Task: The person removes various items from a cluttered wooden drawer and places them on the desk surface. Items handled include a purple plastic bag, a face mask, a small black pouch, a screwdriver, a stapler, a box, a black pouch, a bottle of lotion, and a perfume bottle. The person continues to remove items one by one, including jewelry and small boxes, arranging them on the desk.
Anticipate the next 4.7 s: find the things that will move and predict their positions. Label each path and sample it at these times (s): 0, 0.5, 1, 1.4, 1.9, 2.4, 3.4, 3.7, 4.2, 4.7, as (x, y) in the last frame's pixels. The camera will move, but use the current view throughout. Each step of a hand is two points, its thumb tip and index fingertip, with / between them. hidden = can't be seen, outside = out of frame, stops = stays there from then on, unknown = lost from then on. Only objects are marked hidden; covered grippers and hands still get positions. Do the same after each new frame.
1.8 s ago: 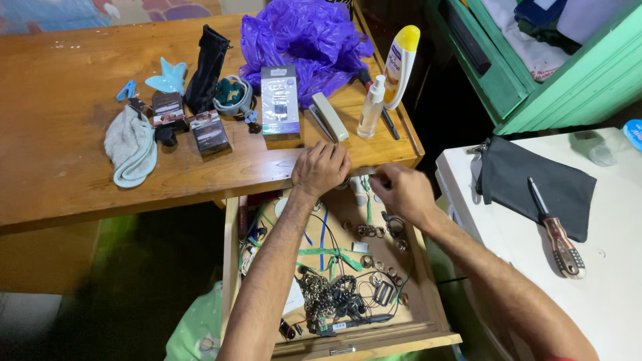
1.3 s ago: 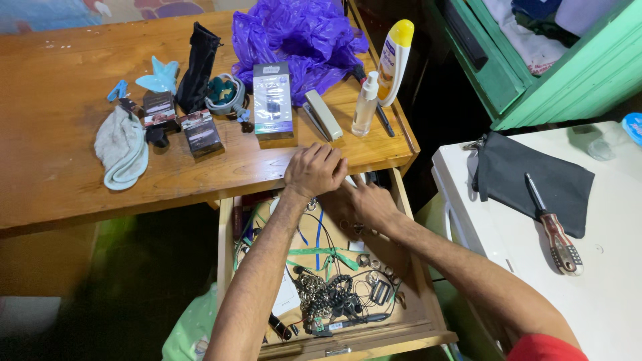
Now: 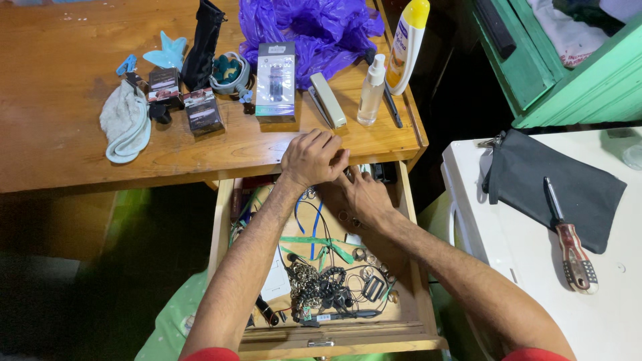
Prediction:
small clear perfume bottle with black cap: hidden hidden (338, 187) (341, 187) (391, 128) (398, 123) (397, 120) (397, 115) (398, 120) (402, 119)
left hand: (345, 149)/(333, 147) (344, 149)/(333, 146) (343, 145)/(332, 143) (340, 143)/(332, 138) (341, 142)/(331, 138) (340, 141)/(331, 136) (340, 143)/(331, 137) (342, 143)/(331, 140) (348, 154)/(339, 154) (379, 192)/(379, 178)
right hand: (343, 208)/(342, 171) (342, 199)/(337, 170) (340, 204)/(338, 175) (339, 200)/(343, 175) (393, 132)/(399, 109) (400, 126)/(406, 100) (397, 122)/(405, 96) (395, 121)/(408, 94) (412, 116)/(420, 108) (402, 186)/(398, 169)

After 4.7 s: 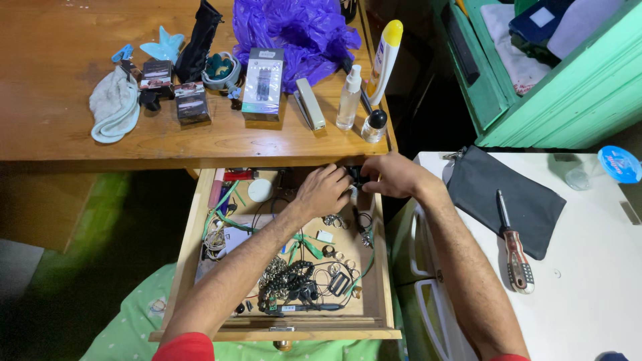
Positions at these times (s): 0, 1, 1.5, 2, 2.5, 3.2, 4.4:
black plastic holder: (357, 175) (359, 178) (361, 182) (356, 184) (351, 194) (395, 201) (460, 223)
left hand: (347, 194)/(347, 181) (346, 198)/(349, 192) (347, 193)/(352, 187) (347, 197)/(350, 193) (341, 210)/(342, 207) (361, 226)/(367, 214) (329, 237)/(330, 230)
right hand: (367, 189)/(365, 174) (372, 201)/(364, 181) (370, 198)/(368, 177) (363, 205)/(356, 167) (353, 224)/(352, 177) (395, 229)/(397, 179) (444, 245)/(454, 207)

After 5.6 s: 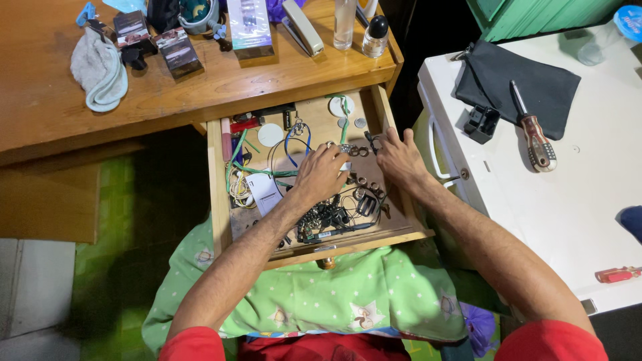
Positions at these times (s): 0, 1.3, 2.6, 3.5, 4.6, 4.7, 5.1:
bunch of silver rings: (349, 149) (348, 146) (331, 146) (332, 154) (330, 159) (329, 160) (325, 157)
ornate silver rings: (377, 146) (377, 141) (359, 135) (354, 135) (341, 131) stops
left hand: (345, 173)/(345, 159) (345, 152)/(352, 140) (326, 135)/(341, 137) (331, 136)/(343, 144) (332, 135)/(346, 144) (332, 135)/(345, 146) (326, 132)/(342, 144)
right hand: (389, 165)/(391, 159) (373, 145)/(379, 142) (361, 139)/(361, 140) (361, 151)/(359, 146) (350, 134)/(346, 137) stops

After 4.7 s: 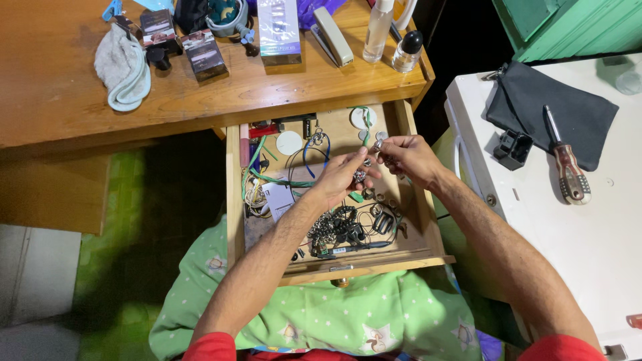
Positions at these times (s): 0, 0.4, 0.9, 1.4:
bunch of silver rings: (359, 175) (355, 172) (345, 169) (327, 150)
left hand: (364, 149)/(375, 160) (357, 146)/(372, 159) (349, 141)/(362, 152) (329, 124)/(338, 131)

